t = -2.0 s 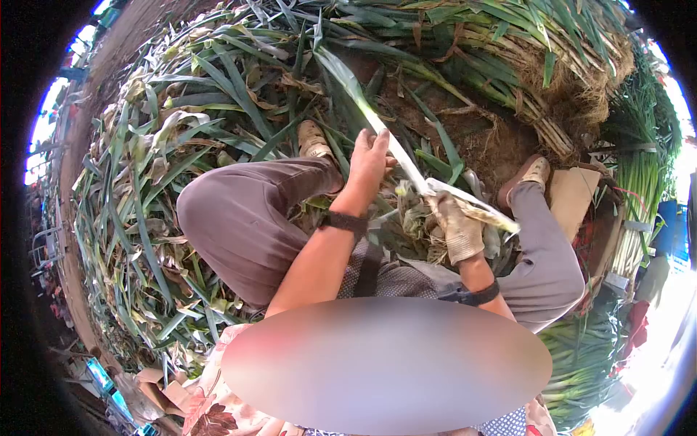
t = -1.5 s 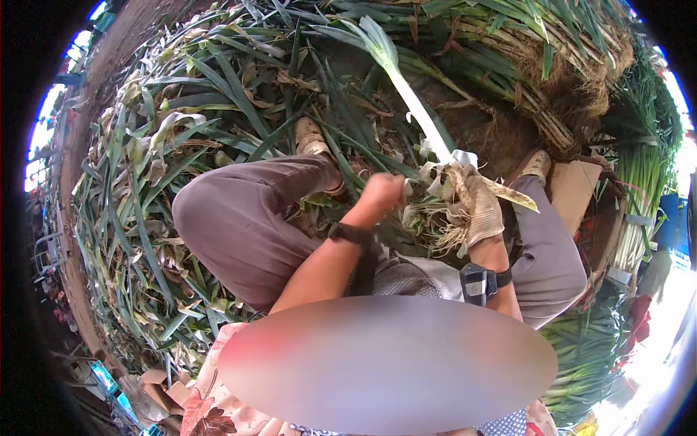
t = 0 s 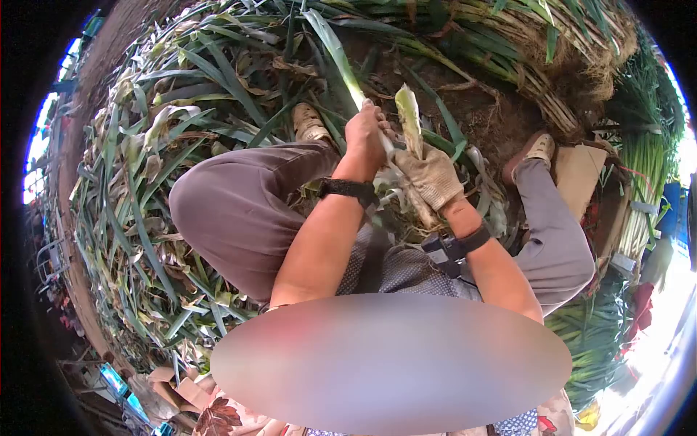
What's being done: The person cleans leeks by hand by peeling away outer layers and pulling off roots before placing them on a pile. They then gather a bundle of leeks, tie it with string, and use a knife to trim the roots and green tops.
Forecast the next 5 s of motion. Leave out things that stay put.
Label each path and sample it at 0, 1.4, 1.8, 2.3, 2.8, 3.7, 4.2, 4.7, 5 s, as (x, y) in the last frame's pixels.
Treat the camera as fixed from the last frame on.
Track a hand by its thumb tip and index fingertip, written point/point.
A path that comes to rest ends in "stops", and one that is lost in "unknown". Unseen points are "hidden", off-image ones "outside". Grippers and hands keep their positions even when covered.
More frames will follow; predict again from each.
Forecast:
leek with long white stalk: (368, 113) (390, 119) (392, 115) (351, 101) (358, 96) (365, 101) (374, 102) (377, 103) (364, 103)
left hand: (367, 99)/(375, 108) (366, 96)/(377, 101) (368, 90)/(380, 97) (327, 63)/(342, 64) (351, 68)/(363, 66) (355, 72)/(372, 67) (364, 74)/(382, 69) (367, 73)/(387, 69) (347, 74)/(367, 62)
right hand: (397, 158)/(402, 158) (416, 150)/(421, 140) (423, 156)/(430, 151) (494, 219)/(496, 218) (412, 179)/(418, 174) (421, 162)/(417, 161) (412, 167)/(406, 168) (410, 164)/(407, 164) (454, 151)/(445, 154)

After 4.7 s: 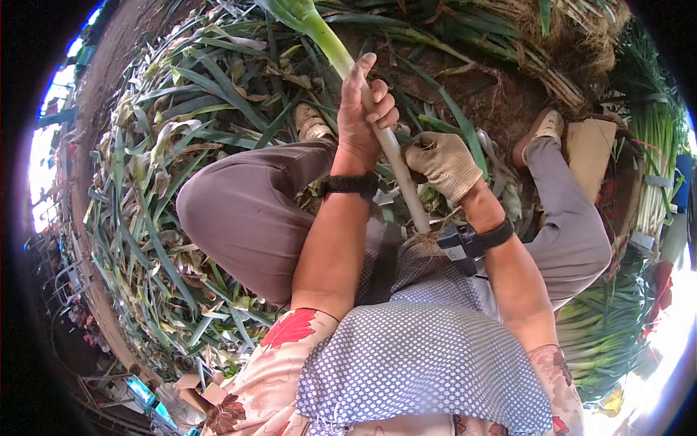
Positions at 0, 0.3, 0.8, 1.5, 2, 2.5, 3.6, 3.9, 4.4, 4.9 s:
leek with long white stalk: (365, 96) (352, 97) (362, 105) (407, 94) (404, 93) (413, 130) (575, 371) hidden hidden hidden
left hand: (350, 67)/(372, 60) (331, 70)/(350, 56) (365, 80)/(371, 88) (389, 120)/(397, 137) (375, 130)/(383, 142) (394, 87)/(401, 92) (603, 310)/(598, 304) (595, 286)/(590, 284) stops
right hand: (408, 154)/(407, 155) (452, 136)/(443, 140) (414, 205)/(427, 195) (461, 142)/(447, 164) (457, 140)/(443, 159) (452, 235)/(452, 238) (566, 364)/(571, 368) (577, 346)/(584, 348) (580, 339)/(575, 345) (551, 334)/(551, 331)

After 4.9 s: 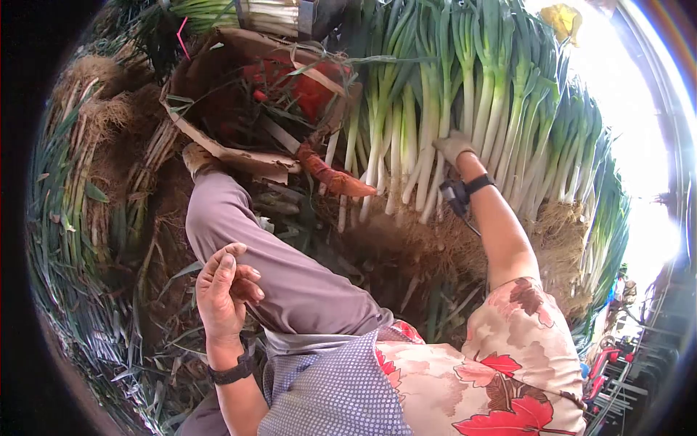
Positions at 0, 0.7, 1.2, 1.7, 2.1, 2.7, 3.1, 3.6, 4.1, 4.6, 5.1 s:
peeled leek: (445, 125) (193, 227) (302, 98) (518, 143) hidden hidden hidden hidden hidden hidden hidden
peeled leek: hidden hidden hidden hidden hidden (475, 123) (496, 121) (104, 256) outside outside outside
left hand: (225, 257)/(239, 248) (126, 280)/(143, 228) (115, 288)/(126, 255) (209, 270)/(225, 253) (207, 272)/(218, 257) (199, 277)/(210, 259) (196, 281)/(207, 260) (179, 329)/(171, 283) outside/(138, 433) outside outside
right hand: (443, 143)/(441, 141) (278, 316)/(274, 291) (361, 187)/(347, 156) (548, 130)/(549, 133) (476, 137)/(493, 133) (459, 140)/(472, 138) (485, 126)/(479, 121) (189, 333)/(156, 283) outside/(150, 431) outside outside

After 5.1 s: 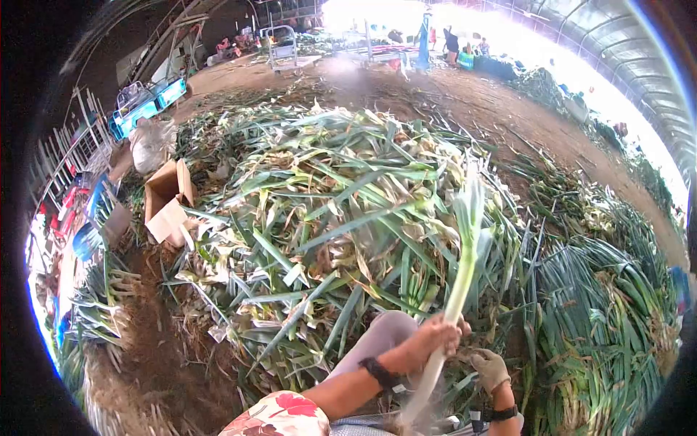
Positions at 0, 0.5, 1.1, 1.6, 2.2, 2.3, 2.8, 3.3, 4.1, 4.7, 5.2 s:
peeled leek: (457, 294) (332, 255) (130, 284) hidden hidden hidden hidden hidden hidden hidden hidden
bunch of loose leek leaves: hidden hidden hidden hidden (441, 418) (441, 418) (446, 417) (468, 396) hidden hidden hidden
left hand: (458, 329)/(463, 324) (342, 284)/(338, 277) (132, 297)/(141, 292) (207, 350)/(209, 354) (335, 338)/(335, 334) (367, 300)/(366, 293) (465, 405)/(453, 392) (466, 406)/(459, 411) (502, 293)/(501, 289) (473, 413)/(478, 393) (474, 405)/(479, 381)
right hand: (473, 357)/(471, 354) (476, 361)/(474, 354) (424, 355)/(426, 351) (439, 376)/(442, 372) (492, 418)/(491, 423) (485, 435)/outside outside (471, 402)/(463, 401) (454, 413)/(452, 413) outside/(499, 435) outside

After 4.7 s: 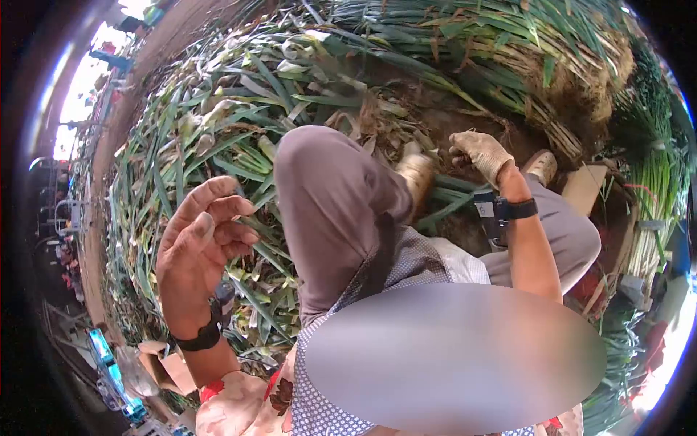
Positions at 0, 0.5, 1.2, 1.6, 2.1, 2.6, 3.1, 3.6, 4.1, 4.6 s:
leek with dirty outer layers: (441, 83) (441, 83) (441, 83) (441, 83) (447, 85) (420, 106) (417, 106) (414, 133) (412, 129) (416, 105)
left hand: (198, 217)/(226, 181) (210, 203)/(224, 171) (325, 173)/(325, 137) (385, 29)/(386, 35) (407, 71)/(411, 77) (399, 86)/(403, 94) (396, 71)/(398, 75) (394, 117)/(400, 119) (393, 109)/(401, 120) (429, 178)/(435, 185)
right hand: (459, 139)/(448, 145) (462, 150)/(458, 155) (456, 171)/(460, 170) (477, 140)/(479, 147) (485, 111)/(492, 105) (445, 141)/(446, 149) (434, 153)/(440, 133) (441, 166)/(433, 164) (440, 180)/(442, 158) (446, 162)/(457, 143)

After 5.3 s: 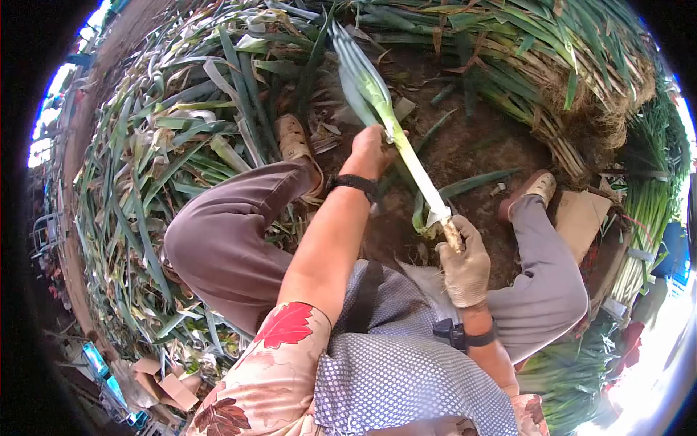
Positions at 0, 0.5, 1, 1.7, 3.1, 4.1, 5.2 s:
leek with dirty outer layers: (405, 150) (439, 149) (443, 169) (440, 159) (450, 166) (395, 158) (447, 169)
left hand: (385, 128)/(390, 126) (419, 218)/(415, 216) (405, 141)/(397, 146) (403, 136)/(389, 129) (420, 146)/(421, 149) (403, 155)/(403, 158) (416, 229)/(414, 223)
right hand: (446, 246)/(457, 220) (463, 233)/(474, 212) (444, 243)/(450, 217) (441, 244)/(443, 220) (459, 226)/(467, 213) (470, 234)/(461, 232) (472, 225)/(466, 217)

